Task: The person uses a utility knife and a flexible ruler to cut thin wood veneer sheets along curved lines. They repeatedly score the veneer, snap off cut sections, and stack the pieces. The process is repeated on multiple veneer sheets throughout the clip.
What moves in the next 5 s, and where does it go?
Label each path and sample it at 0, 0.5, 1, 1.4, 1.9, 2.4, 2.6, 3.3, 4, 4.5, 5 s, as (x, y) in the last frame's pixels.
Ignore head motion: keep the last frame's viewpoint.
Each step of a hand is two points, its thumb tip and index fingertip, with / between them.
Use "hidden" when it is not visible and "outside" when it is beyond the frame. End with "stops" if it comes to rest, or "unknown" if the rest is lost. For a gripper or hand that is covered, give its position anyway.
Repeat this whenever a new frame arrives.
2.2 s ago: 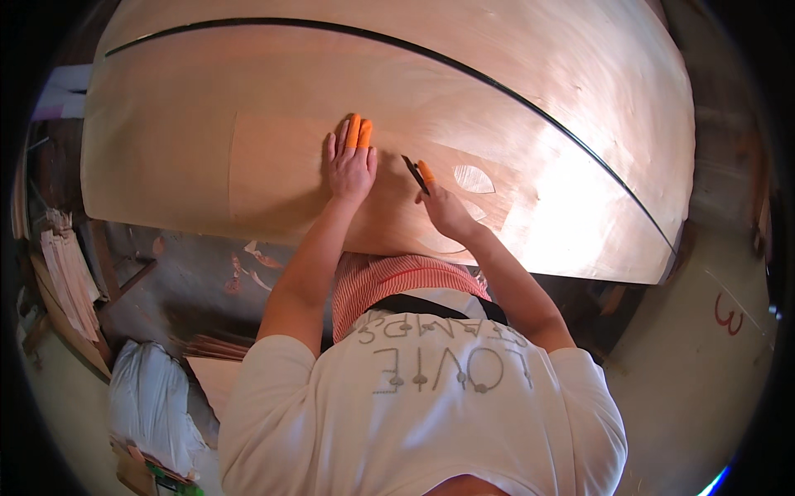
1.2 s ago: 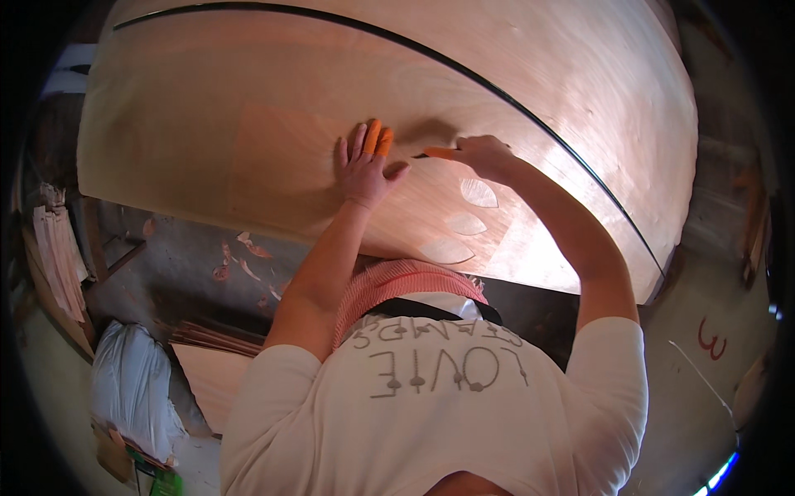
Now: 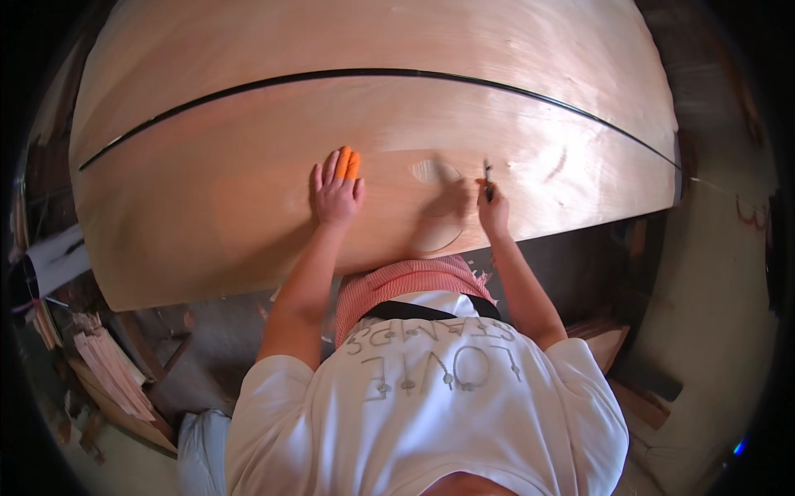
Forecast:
black utility knife: (488, 181) (508, 187) (517, 244) (725, 268) (747, 244) (692, 196) (656, 208) (421, 181) (419, 174) (451, 191) (371, 167)
small veneer piece with leaf-shaped cutouts: (360, 211) (357, 217) (369, 213) (346, 30) (433, 11) stops
white tape strip: hidden hidden hidden hidden (728, 209) (681, 178) (626, 186) (419, 213) (406, 205) (430, 198) (344, 169)
left hand: (360, 179)/(354, 156) (360, 179)/(337, 150) (292, 174)/(286, 158) (274, 21)/(267, 11) (326, 176)/(319, 148) (346, 181)/(339, 156) (362, 191)/(357, 166) (396, 206)/(385, 174) (395, 202)/(390, 177) (392, 219)/(402, 183) (342, 199)/(336, 179)
right hand: (479, 188)/(480, 182) (492, 197)/(498, 196) (499, 245)/(508, 229) (729, 246)/(734, 238) (763, 230)/(763, 212) (710, 188)/(710, 184) (663, 186)/(656, 176) (415, 194)/(412, 176) (409, 188)/(415, 184) (449, 205)/(452, 208) (356, 176)/(358, 181)

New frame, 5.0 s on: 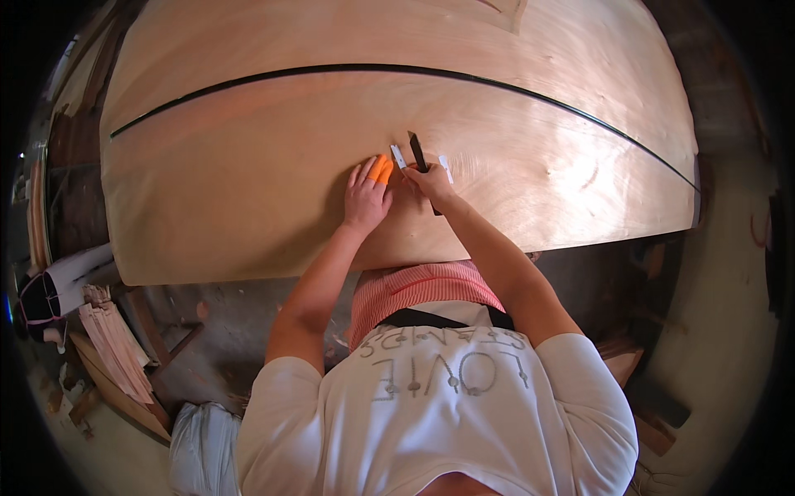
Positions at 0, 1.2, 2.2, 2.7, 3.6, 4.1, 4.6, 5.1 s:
black utility knife: (421, 161) (517, 259) (548, 257) (549, 290) (506, 227) (452, 88) (469, 190) (479, 194)
long black rod: (415, 69) (415, 69) (415, 69) (415, 69) (420, 140) (379, 57) (432, 136) (353, 111)
large wood veneer sheet: (407, 143) (407, 143) (427, 124) (413, 173) (425, 222) hidden hidden hidden
large wood veneer sheet: (410, 30) (410, 30) (410, 30) (410, 30) (410, 30) (387, 52) (417, 55) (378, 61)
left hand: (391, 188)/(387, 168) (371, 156)/(353, 133) (307, 261)/(310, 256) (330, 301)/(338, 300) (357, 143)/(376, 150) (315, 63)/(337, 71) (301, 160)/(327, 165) (308, 127)/(333, 132)
right hand: (406, 169)/(407, 174) (509, 257)/(503, 257) (548, 241)/(548, 247) (548, 273)/(546, 280) (504, 228)/(502, 216) (460, 89)/(451, 68) (484, 184)/(477, 160) (488, 193)/(477, 171)

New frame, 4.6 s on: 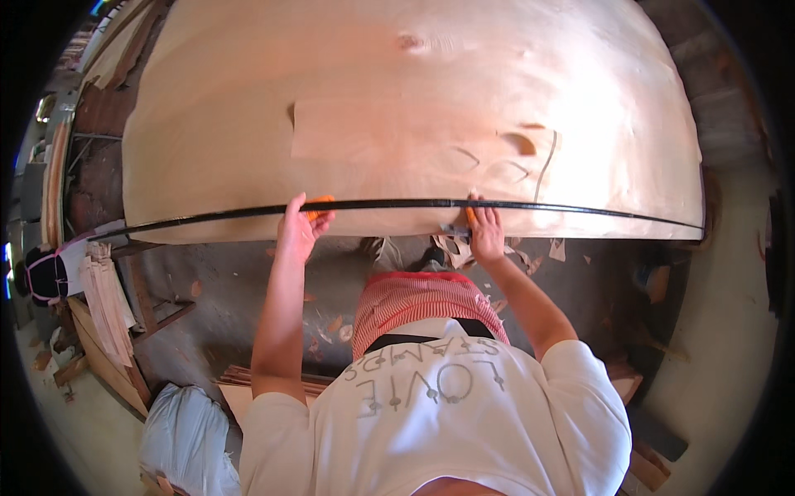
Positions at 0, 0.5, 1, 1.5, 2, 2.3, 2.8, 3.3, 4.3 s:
black utility knife: (460, 229) (469, 234) (468, 233) (507, 220) (562, 143) (563, 176) (569, 174) (578, 122) (525, 160)
small veneer piece with leaf-shaped cutouts: (425, 141) (425, 141) (425, 141) (436, 157) (412, 81) (412, 102) (415, 134) (415, 126) (381, 170)
long black rod: (404, 203) (346, 167) (358, 57) (498, 10) (498, 10) (498, 10) (436, 57) (439, 45) (376, 5)
large wood veneer sheet: (416, 99) (386, 99) (389, 94) (453, 98) (460, 124) (446, 127) (404, 102) stops
left hand: (301, 194)/(325, 199) (311, 161)/(335, 166) (335, 75)/(345, 81) (384, 142)/(382, 128) (401, 168)/(399, 133) (394, 212)/(392, 176) (363, 181)/(371, 155) (350, 168)/(356, 152) (307, 135)/(301, 137)
right hand: (475, 225)/(471, 202) (478, 234)/(470, 212) (480, 243)/(469, 220) (510, 222)/(504, 198) (570, 154)/(574, 136) (569, 182)/(575, 163) (570, 166)/(574, 155) (575, 108)/(569, 105) (508, 155)/(508, 162)

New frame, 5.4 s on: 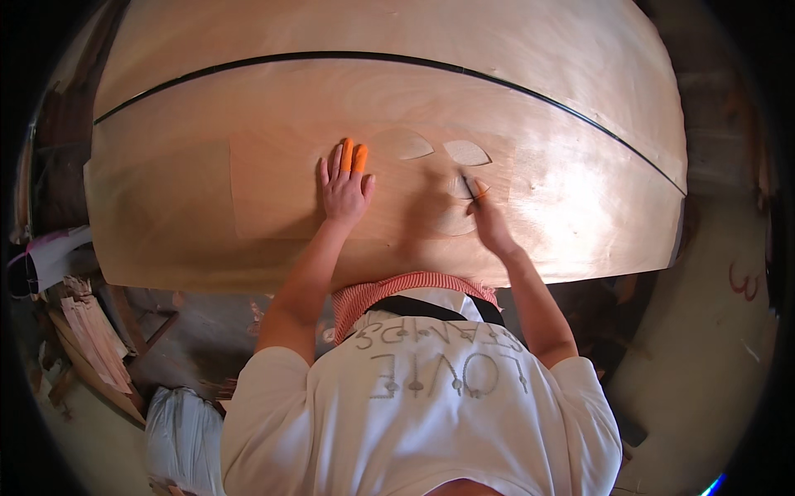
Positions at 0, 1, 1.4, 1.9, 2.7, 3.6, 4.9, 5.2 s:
black utility knife: (471, 190) (474, 164) (403, 158) (430, 162) (524, 179) (570, 206) (745, 355) hidden
small veneer piece with leaf-shaped cutouts: (370, 188) (367, 185) (364, 183) (374, 183) (372, 182) (391, 175) outside outside
left hand: (372, 177)/(362, 149) (386, 176)/(362, 147) (387, 179)/(363, 147) (398, 180)/(397, 157) (394, 179)/(399, 155) (334, 140)/(329, 107) (397, 212)/(407, 186) (387, 208)/(393, 185)
right hand: (474, 208)/(476, 180) (493, 160)/(457, 170) (430, 153)/(391, 165) (452, 176)/(446, 169) (516, 183)/(516, 176) (546, 203)/(551, 197) unknown

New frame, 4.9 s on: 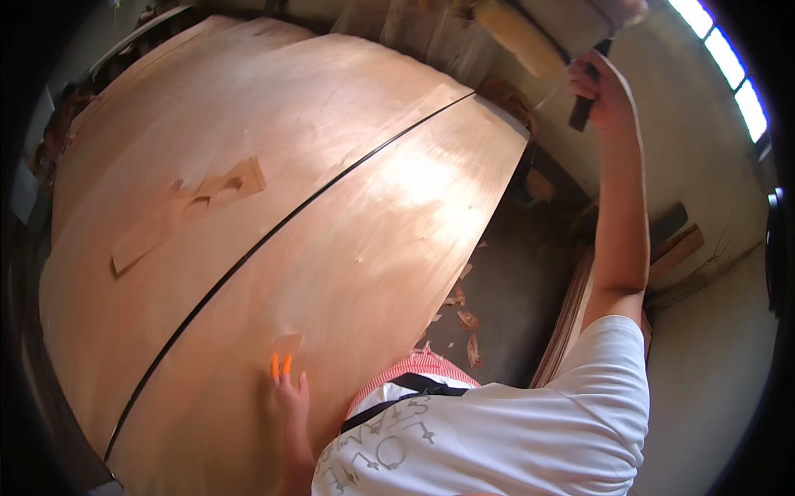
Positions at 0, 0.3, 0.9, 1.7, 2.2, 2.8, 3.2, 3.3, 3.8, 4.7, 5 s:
black utility knife: (588, 89) (597, 66) (391, 247) (391, 286) (389, 300) (365, 303) (354, 339) (356, 346) (324, 321) (345, 336) (340, 331)
white tape strip: (549, 94) (557, 83) (468, 158) (375, 240) (390, 232) (351, 307) (353, 351) (353, 357) (320, 336) (330, 345) (334, 340)
left hand: (304, 375)/(290, 357) (300, 378)/(287, 364) (371, 282)/(356, 254) (374, 266)/(373, 276) (379, 265)/(378, 264) (350, 327)/(341, 321) (342, 360)/(339, 356) (335, 363)/(332, 358) (322, 361)/(298, 347) (322, 367)/(315, 343) (324, 369)/(314, 344)
right hand: (590, 46)/(590, 59) (584, 35)/(574, 32) (377, 241)/(372, 245) (381, 271)/(377, 276) (380, 265)/(374, 275) (350, 309)/(353, 310) (351, 356)/(354, 355) (354, 361)/(358, 361) (316, 336)/(322, 339) (341, 348)/(346, 350) (348, 339)/(351, 337)

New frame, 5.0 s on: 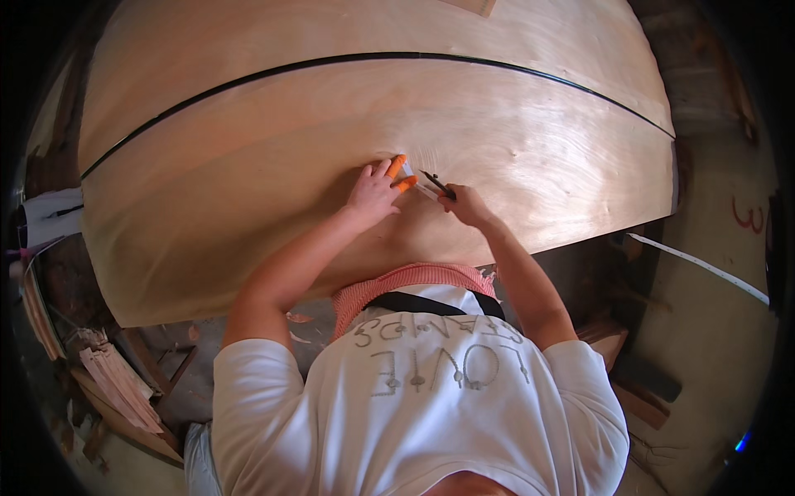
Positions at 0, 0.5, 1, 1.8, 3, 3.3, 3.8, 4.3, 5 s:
black utility knife: (441, 187) (415, 165) (388, 167) (488, 215) (400, 185) (429, 250) (462, 234) (328, 267) (272, 248)
long black rod: (385, 55) (385, 55) (385, 55) (385, 55) (359, 143) (348, 166) (348, 166) (337, 205) (311, 204)
large wood veneer sheet: (388, 143) (388, 143) (388, 143) (371, 148) (357, 172) (340, 213) (371, 106) stops
white tape strip: (424, 188) (403, 178) (371, 175) (388, 183) stops
left hand: (399, 209)/(411, 179) (366, 198)/(361, 171) (361, 197)/(357, 169) (341, 142)/(327, 115) (292, 199)/(270, 180) (295, 293)/(271, 283) (315, 372)/(295, 366) (274, 376)/(258, 365) (171, 359)/(161, 348)
right hand: (442, 201)/(444, 201) (399, 176)/(400, 179) (374, 178)/(378, 184) (480, 202)/(474, 216) (416, 183)/(404, 163) (444, 251)/(431, 228) (467, 243)/(461, 225) (314, 265)/(312, 250) (259, 236)/(265, 222)

